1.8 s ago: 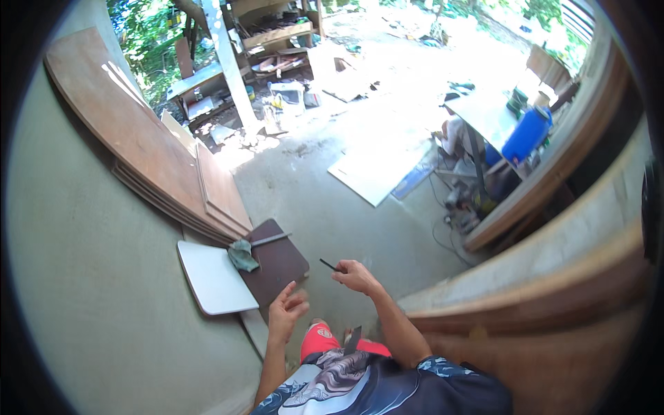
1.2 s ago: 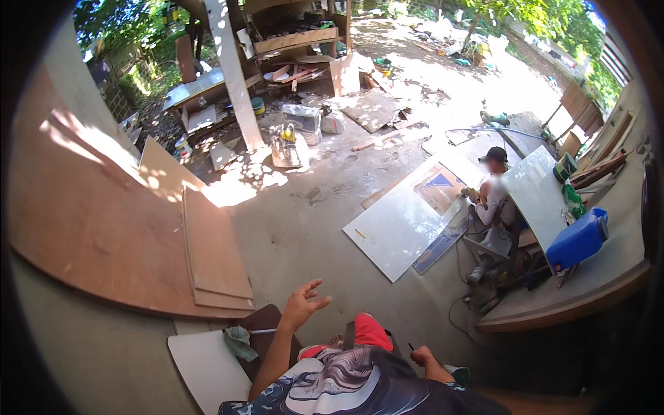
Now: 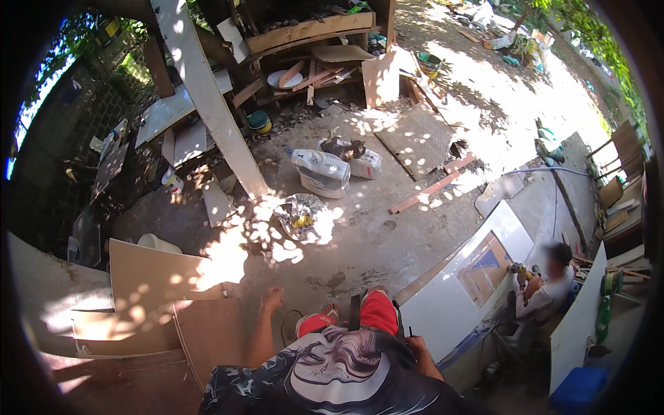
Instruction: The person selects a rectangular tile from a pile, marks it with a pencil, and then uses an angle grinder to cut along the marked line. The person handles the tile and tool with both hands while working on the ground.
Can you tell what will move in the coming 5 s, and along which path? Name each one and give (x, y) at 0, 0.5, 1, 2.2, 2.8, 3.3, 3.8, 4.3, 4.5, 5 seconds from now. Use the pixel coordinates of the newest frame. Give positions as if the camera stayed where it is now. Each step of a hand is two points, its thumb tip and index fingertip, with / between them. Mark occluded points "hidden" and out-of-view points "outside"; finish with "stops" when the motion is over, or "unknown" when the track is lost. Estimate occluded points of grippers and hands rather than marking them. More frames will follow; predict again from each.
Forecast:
black pencil: (410, 332) (443, 250) (448, 201) hidden hidden (414, 89) (401, 75) (385, 70) (397, 108) (419, 153)
large stained square board: (417, 141) (417, 141) (417, 141) (416, 137) (417, 119) (402, 90) (394, 84) (375, 77) stops
left hand: (282, 290)/(280, 290) (327, 245)/(322, 248) (348, 194)/(346, 199) (423, 188)/(413, 192) (430, 158)/(420, 148) (392, 106)/(391, 102) (389, 92)/(386, 88) (357, 74)/(353, 74) (349, 72)/(344, 70) (348, 72)/(347, 61)
right hand: (403, 340)/(403, 341) (437, 250)/(434, 255) (441, 194)/(438, 200) (443, 163)/(443, 167) (442, 137)/(444, 142) (412, 88)/(415, 94) (399, 76)/(403, 80) (382, 68)/(384, 76) (395, 106)/(397, 112) (416, 151)/(417, 156)

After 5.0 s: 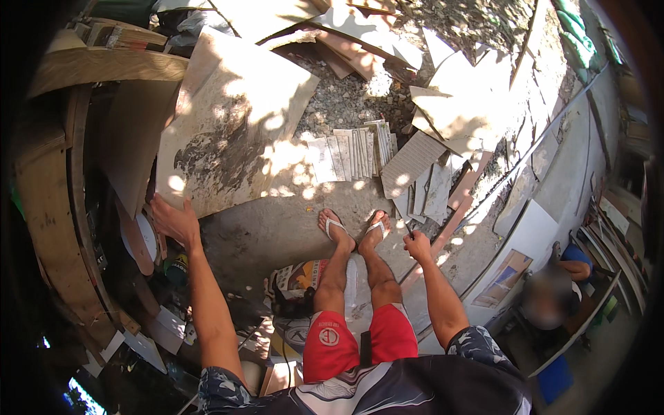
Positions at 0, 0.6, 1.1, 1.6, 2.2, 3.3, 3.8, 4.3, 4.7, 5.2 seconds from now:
black pencil: (409, 231) (397, 240) (376, 241) (347, 187) (348, 167) (373, 204) (365, 188) (369, 154) (351, 157) hidden
small speckled off-white tile: hidden hidden (336, 156) (336, 156) (337, 159) (365, 188) (352, 175) (371, 153) (364, 143) (364, 143)
left hand: (182, 199)/(155, 193) (313, 177)/(308, 148) (311, 155)/(312, 133) (321, 156)/(321, 136) (337, 151)/(329, 136) (360, 186)/(362, 173) (328, 179)/(323, 169) (329, 170)/(327, 152) (333, 182)/(324, 171) (340, 153)/(326, 138)
right hand: (404, 237)/(407, 240) (392, 241)/(394, 246) (373, 242)/(374, 244) (346, 189)/(349, 182) (341, 172)/(351, 165) (369, 196)/(367, 201) (359, 186)/(363, 185) (364, 154)/(372, 151) (352, 160)/(357, 157) (372, 154)/(382, 145)

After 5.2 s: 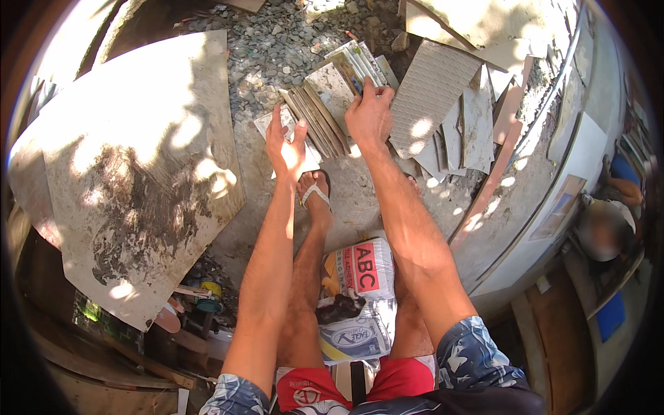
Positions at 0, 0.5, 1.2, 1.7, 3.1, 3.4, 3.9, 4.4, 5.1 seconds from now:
black pencil: hidden hidden hidden hidden (424, 232) (438, 263) (500, 264) (521, 261) (488, 261)
white rectangular tile with dirt specks: hidden hidden (357, 87) (366, 78) (386, 225) (398, 255) (484, 246) (504, 253) (479, 250)
stack of small rectangular tiles: (313, 122) (337, 108) (310, 126) (311, 125) (304, 119) stops
left hand: (304, 121)/(275, 106) (324, 78)/(306, 50) (299, 97)/(303, 68) (288, 114)/(296, 89) (382, 222)/(375, 180) (408, 204)/(406, 167) (434, 295)/(412, 234) (501, 307)/(489, 249) (465, 305)/(459, 244)
right hand: (356, 102)/(366, 82) (357, 102)/(365, 88) (334, 120)/(344, 111) (368, 107)/(370, 95) (410, 226)/(401, 238) (422, 260)/(410, 272) (499, 259)/(487, 263) (516, 271)/(506, 265) (486, 260)/(478, 258)

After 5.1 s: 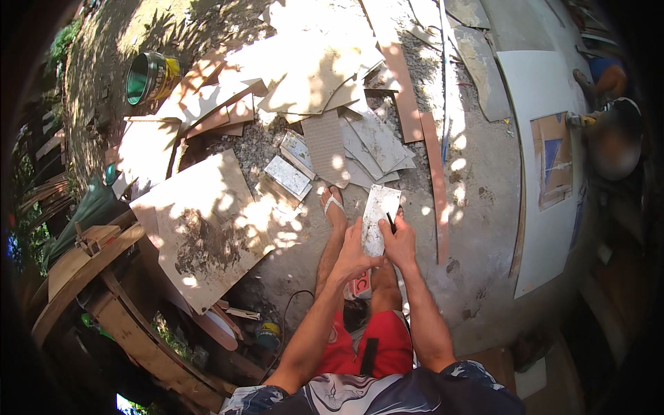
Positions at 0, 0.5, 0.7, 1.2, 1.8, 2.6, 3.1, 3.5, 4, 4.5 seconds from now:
black pencil: (391, 223) (358, 221) (384, 206) (395, 208) (386, 214) (392, 218) (407, 216) (455, 210) (493, 218) (416, 204)
white rectangular tile with dirt specks: (380, 218) (349, 215) (362, 213) (376, 211) (370, 218) (372, 211) (390, 217) (445, 212) (485, 223) (411, 214)
long beige broken tile: (342, 93) (342, 93) (342, 93) (342, 93) (342, 93) (339, 107) (337, 117) (375, 188) (410, 258) (378, 230)
left hand: (385, 263)/(359, 218) (339, 227)/(345, 209) (357, 260)/(353, 234) (365, 237)/(349, 220) (347, 224)/(342, 216) (283, 120)/(264, 117) (319, 145)/(322, 143) (368, 231)/(369, 227) (422, 285)/(422, 283) (404, 248)/(406, 243)
right hand: (380, 221)/(384, 224) (348, 223)/(355, 229) (371, 205)/(371, 213) (384, 207)/(386, 213) (376, 213)/(379, 221) (382, 209)/(379, 219) (398, 214)/(398, 224) (449, 211)/(453, 212) (487, 222)/(492, 224) (409, 210)/(419, 212)

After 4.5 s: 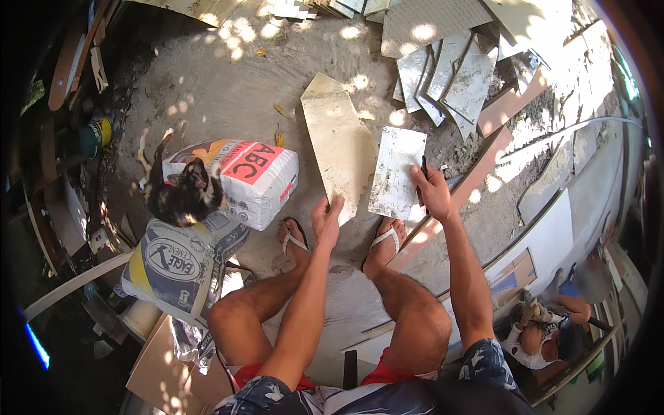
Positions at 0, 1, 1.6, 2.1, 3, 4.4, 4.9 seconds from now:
black pencil: (424, 171) (348, 144) (362, 151) (361, 168) (389, 149) (372, 183) (364, 183)
white rectangular tile with dirt specks: (397, 173) (337, 150) (341, 149) (340, 148) (337, 144) (349, 156) (348, 155)
long beige broken tile: (338, 143) (369, 151) stops
left hand: (340, 197)/(341, 195) (330, 167)/(317, 154) (324, 165)/(317, 150) (308, 138)/(299, 120) (310, 127)/(292, 123) (349, 170)/(328, 154) (347, 169)/(328, 155)
right hand: (412, 165)/(412, 181) (345, 150)/(362, 153) (356, 160)/(364, 148) (346, 186)/(365, 150) (380, 158)/(390, 144) (366, 192)/(375, 180) (358, 188)/(372, 183)

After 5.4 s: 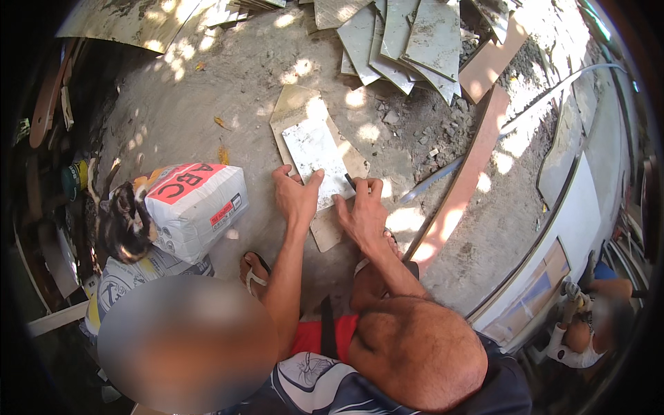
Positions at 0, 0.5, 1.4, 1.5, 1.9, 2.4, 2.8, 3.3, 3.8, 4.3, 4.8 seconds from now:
black pencil: (351, 183) (368, 190) (396, 159) (393, 156) (393, 156) (390, 162) (388, 164) (385, 162) (385, 164) (398, 171) (416, 184)
white rectangular tile with dirt specks: (319, 163) (327, 154) (328, 156) (324, 157) (331, 170) (328, 162) (325, 153) (349, 164) (348, 162) (313, 145) (308, 145)
left hand: (320, 173)/(290, 170) (332, 164)/(323, 153) (349, 172)/(335, 153) (348, 172)/(334, 153) (351, 179)/(342, 161) (345, 173)/(334, 154) (341, 171)/(328, 150) (362, 177)/(356, 161) (363, 176)/(355, 165) (314, 158)/(303, 134) (311, 167)/(298, 131)
right hand: (338, 197)/(356, 181) (357, 190)/(373, 175) (385, 164)/(377, 151) (381, 164)/(373, 152) (377, 162)/(373, 156) (378, 165)/(370, 159) (378, 164)/(370, 161) (377, 169)/(378, 162) (378, 169)/(377, 166) (376, 166)/(370, 163) (379, 176)/(381, 173)

